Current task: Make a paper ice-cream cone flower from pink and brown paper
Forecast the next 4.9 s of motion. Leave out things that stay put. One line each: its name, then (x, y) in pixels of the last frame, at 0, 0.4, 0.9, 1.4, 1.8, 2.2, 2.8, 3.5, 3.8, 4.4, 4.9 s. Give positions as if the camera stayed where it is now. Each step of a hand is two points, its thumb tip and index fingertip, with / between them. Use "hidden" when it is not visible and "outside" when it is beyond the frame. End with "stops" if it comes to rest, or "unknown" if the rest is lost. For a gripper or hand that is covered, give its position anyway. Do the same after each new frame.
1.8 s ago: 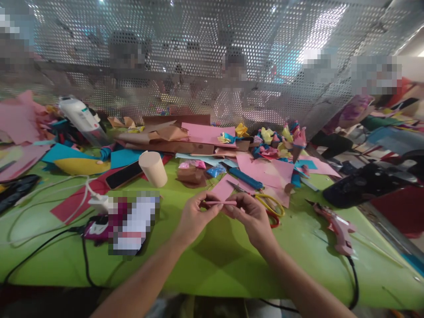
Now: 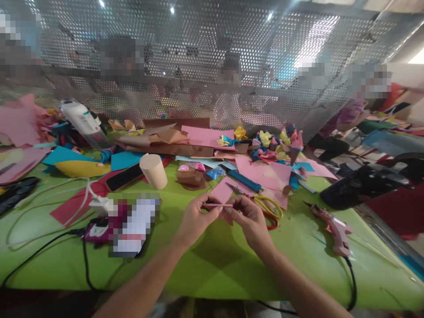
left hand: (221, 208)/(222, 208) (221, 208)/(221, 208) (221, 206)/(220, 206) (219, 206)/(219, 206) (220, 206)/(219, 204) (218, 204)/(218, 203) (217, 202)/(215, 201) (216, 201)/(214, 201) (219, 202)/(216, 202) (222, 205)/(218, 202) (219, 205)/(218, 205)
right hand: (226, 206)/(228, 209) (227, 206)/(229, 209) (228, 206)/(229, 208) (230, 204)/(232, 206) (228, 205)/(229, 205) (223, 207)/(221, 204) (224, 206)/(220, 206) (224, 206)/(222, 208) (224, 206)/(221, 208) (223, 207)/(219, 205) (222, 208)/(218, 205)

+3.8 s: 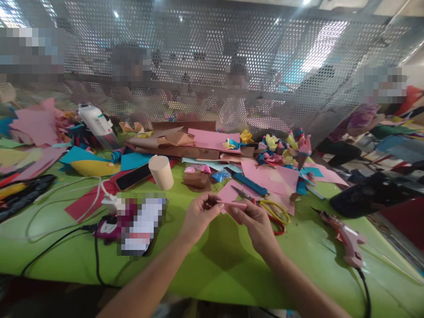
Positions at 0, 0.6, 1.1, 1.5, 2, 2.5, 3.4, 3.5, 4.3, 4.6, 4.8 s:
small folded pink paper: (232, 206) (231, 205) (229, 206) (229, 206) (227, 206) (225, 207) (223, 209) stops
left hand: (225, 205)/(222, 204) (228, 207)/(224, 205) (225, 207)/(224, 207) (226, 208)/(224, 207) (226, 208)/(223, 207) (226, 208)/(224, 207) (228, 210)/(227, 211) stops

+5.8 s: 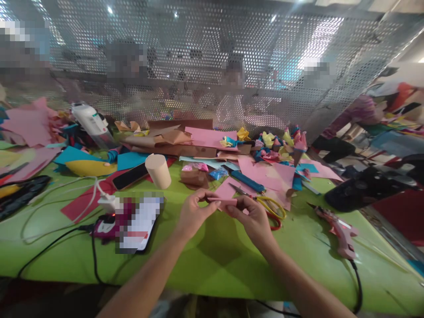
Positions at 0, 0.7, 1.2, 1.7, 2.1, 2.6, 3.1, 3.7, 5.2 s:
left hand: (220, 202)/(219, 200) (219, 201)/(217, 198) (218, 201)/(217, 199) (220, 202)/(217, 202) (221, 202)/(218, 203) (223, 204)/(220, 204) (226, 206)/(222, 205) stops

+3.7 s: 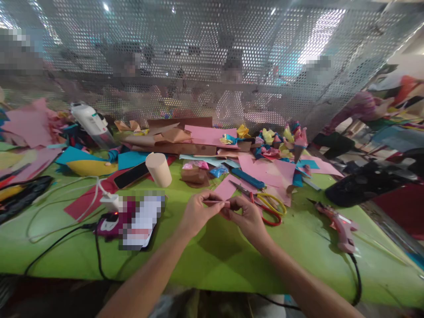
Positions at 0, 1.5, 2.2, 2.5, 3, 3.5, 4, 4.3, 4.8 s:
left hand: (227, 204)/(225, 204) (223, 204)/(224, 202) (220, 199)/(220, 198) (219, 199)/(218, 198) (217, 195)/(215, 196) (217, 197)/(215, 196) (220, 200)/(219, 200) (221, 199)/(219, 201) (224, 201)/(221, 201)
right hand: (222, 209)/(224, 211) (228, 203)/(229, 206) (231, 200)/(232, 201) (231, 200)/(232, 200) (232, 199)/(234, 199) (232, 199)/(235, 199) (229, 202)/(232, 201) (227, 203)/(227, 199) (224, 205)/(224, 207)

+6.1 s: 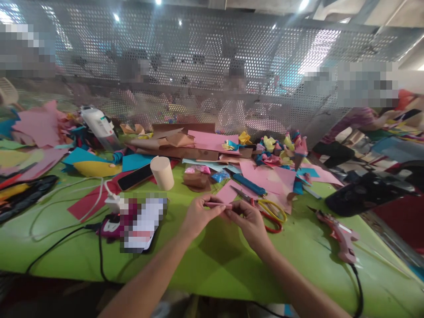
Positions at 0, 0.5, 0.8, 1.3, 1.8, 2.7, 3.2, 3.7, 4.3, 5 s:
small folded pink paper: (220, 205) (221, 207) (222, 209) (221, 210) (222, 208) (229, 208) (228, 205) (227, 204) (222, 198) (222, 195)
left hand: (227, 206)/(225, 206) (226, 208)/(225, 208) (227, 208)/(225, 210) (228, 209)/(226, 210) (226, 208)/(226, 205) (223, 203)/(222, 203) (220, 201)/(219, 200) (225, 203)/(224, 203) (221, 197)/(221, 196) (225, 200)/(223, 198)
right hand: (225, 210)/(226, 213) (224, 211)/(227, 215) (225, 211)/(226, 214) (225, 212)/(227, 216) (229, 209)/(229, 210) (233, 204)/(234, 206) (237, 201)/(237, 203) (234, 203)/(235, 204) (225, 208)/(227, 209) (223, 211)/(228, 214)

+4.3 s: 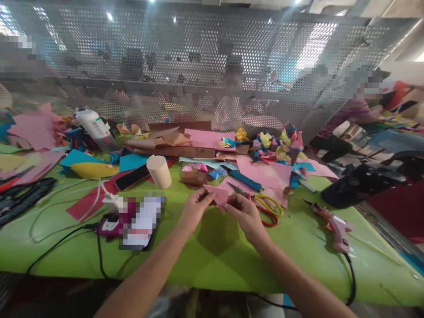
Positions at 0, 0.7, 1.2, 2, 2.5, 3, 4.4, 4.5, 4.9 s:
small folded pink paper: (218, 195) (218, 192) (220, 196) (222, 199) (223, 200) (224, 202) (225, 203) (225, 203) (220, 198)
left hand: (217, 194)/(218, 193) (221, 196)/(219, 195) (221, 198)/(220, 197) (220, 198)/(221, 199) (222, 201)/(222, 203) (226, 204)/(226, 205) (225, 204)/(225, 207) (225, 204)/(225, 207) (219, 196)/(217, 199)

